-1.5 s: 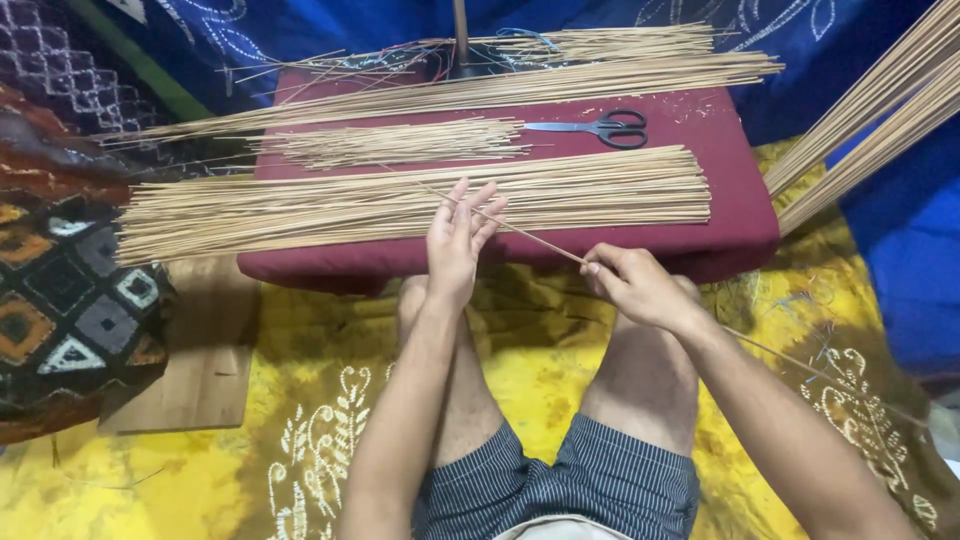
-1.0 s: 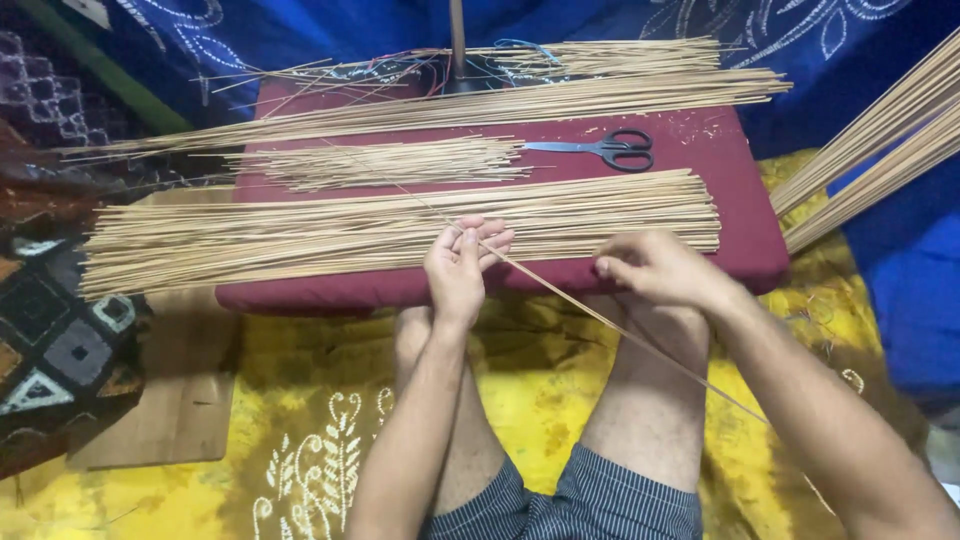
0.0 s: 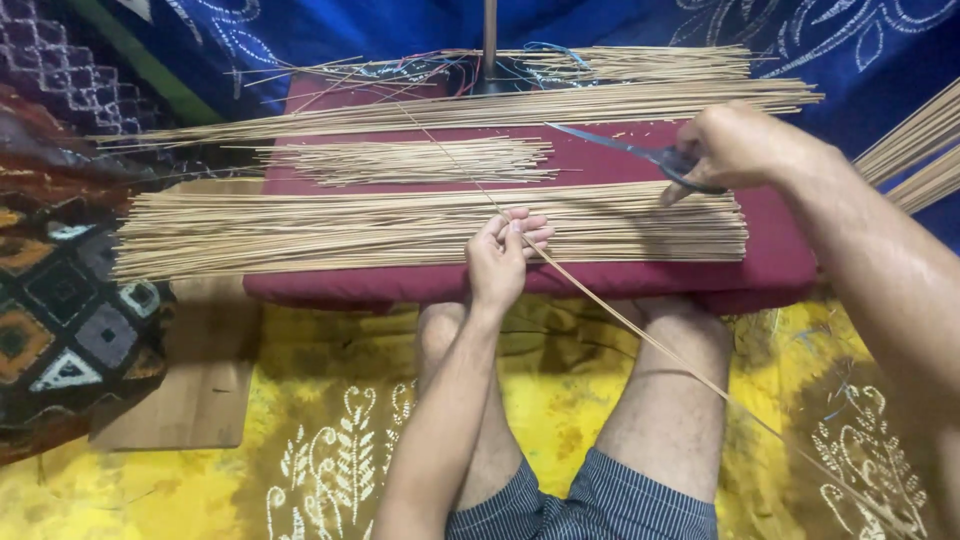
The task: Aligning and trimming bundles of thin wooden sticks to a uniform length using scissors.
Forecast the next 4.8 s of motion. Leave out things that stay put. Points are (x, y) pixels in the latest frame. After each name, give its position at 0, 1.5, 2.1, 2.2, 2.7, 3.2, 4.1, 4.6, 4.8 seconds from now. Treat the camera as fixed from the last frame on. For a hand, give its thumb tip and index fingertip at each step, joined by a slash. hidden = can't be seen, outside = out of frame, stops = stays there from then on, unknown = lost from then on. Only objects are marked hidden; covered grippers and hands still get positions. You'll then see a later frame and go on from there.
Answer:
black-handled scissors: (657, 156) (562, 204) (570, 200) (570, 201) (623, 148) (629, 127) stops
long thin wooden stick: (648, 339) (651, 347) (707, 387) (707, 388) (691, 378) (689, 380) (685, 336) (703, 308) (676, 302)
left hand: (517, 222)/(529, 217) (522, 228)/(535, 214) (525, 230)/(539, 217) (522, 229)/(536, 216) (521, 228)/(535, 221) (520, 231)/(535, 217) (430, 238)/(438, 225) (441, 276)/(445, 265) (525, 297)/(532, 272)
right hand: (662, 210)/(685, 189) (561, 242)/(599, 207) (577, 231)/(615, 199) (587, 229)/(615, 204) (632, 168)/(651, 152) (657, 152)/(655, 136) (599, 304)/(590, 311) (584, 281)/(582, 284) (557, 299)/(557, 298)

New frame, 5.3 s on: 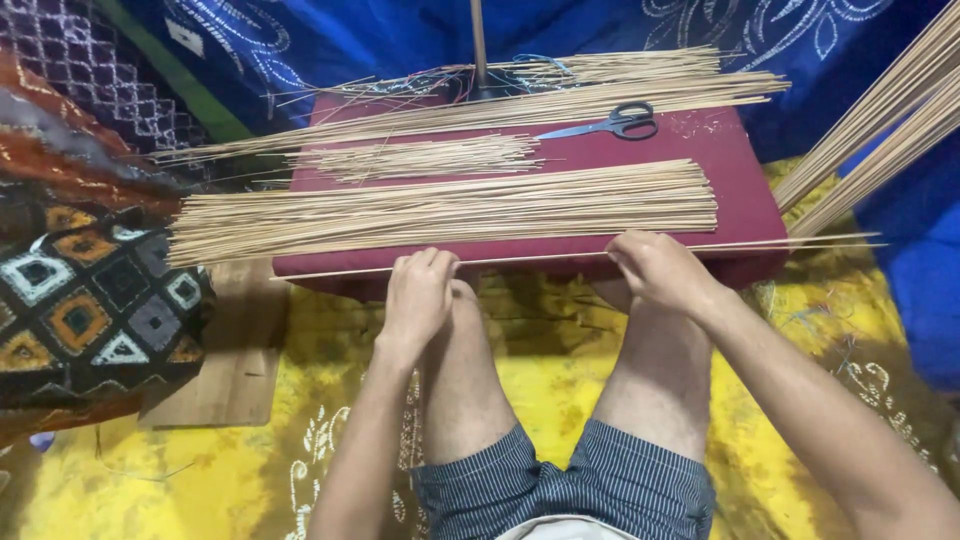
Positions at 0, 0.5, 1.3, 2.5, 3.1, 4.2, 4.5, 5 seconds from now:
long thin wooden stick: (578, 255) (547, 267) (366, 264) (433, 191) (429, 188) hidden hidden hidden
left hand: (454, 267)/(455, 268) (531, 272)/(533, 271) (497, 260)/(499, 258) (531, 203)/(530, 200) (529, 202)/(531, 192) (378, 187)/(370, 185) (383, 170)/(388, 168) (416, 149)/(419, 144)
right hand: (617, 259)/(615, 256) (560, 272)/(560, 271) (605, 252)/(601, 250) (704, 185)/(712, 175) (697, 170)/(690, 160) (519, 173)/(518, 165) (540, 145)/(540, 138) (548, 115)/(548, 111)

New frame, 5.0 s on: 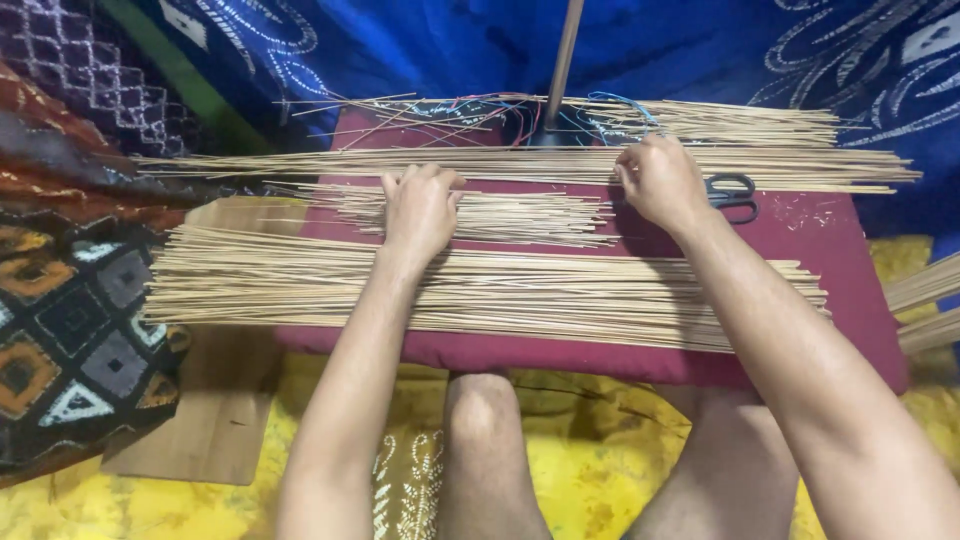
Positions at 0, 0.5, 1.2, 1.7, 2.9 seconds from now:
long thin wooden stick: hidden (571, 150) (597, 218) (523, 303) (433, 278)
left hand: (459, 196)/(463, 190) (474, 185)/(478, 180) (570, 285)/(577, 272) (584, 321)/(595, 319) (633, 292)/(633, 288)
right hand: (622, 171)/(621, 166) (609, 154)/(612, 150) (658, 233)/(654, 222) (681, 336)/(678, 328) (808, 292)/(807, 282)

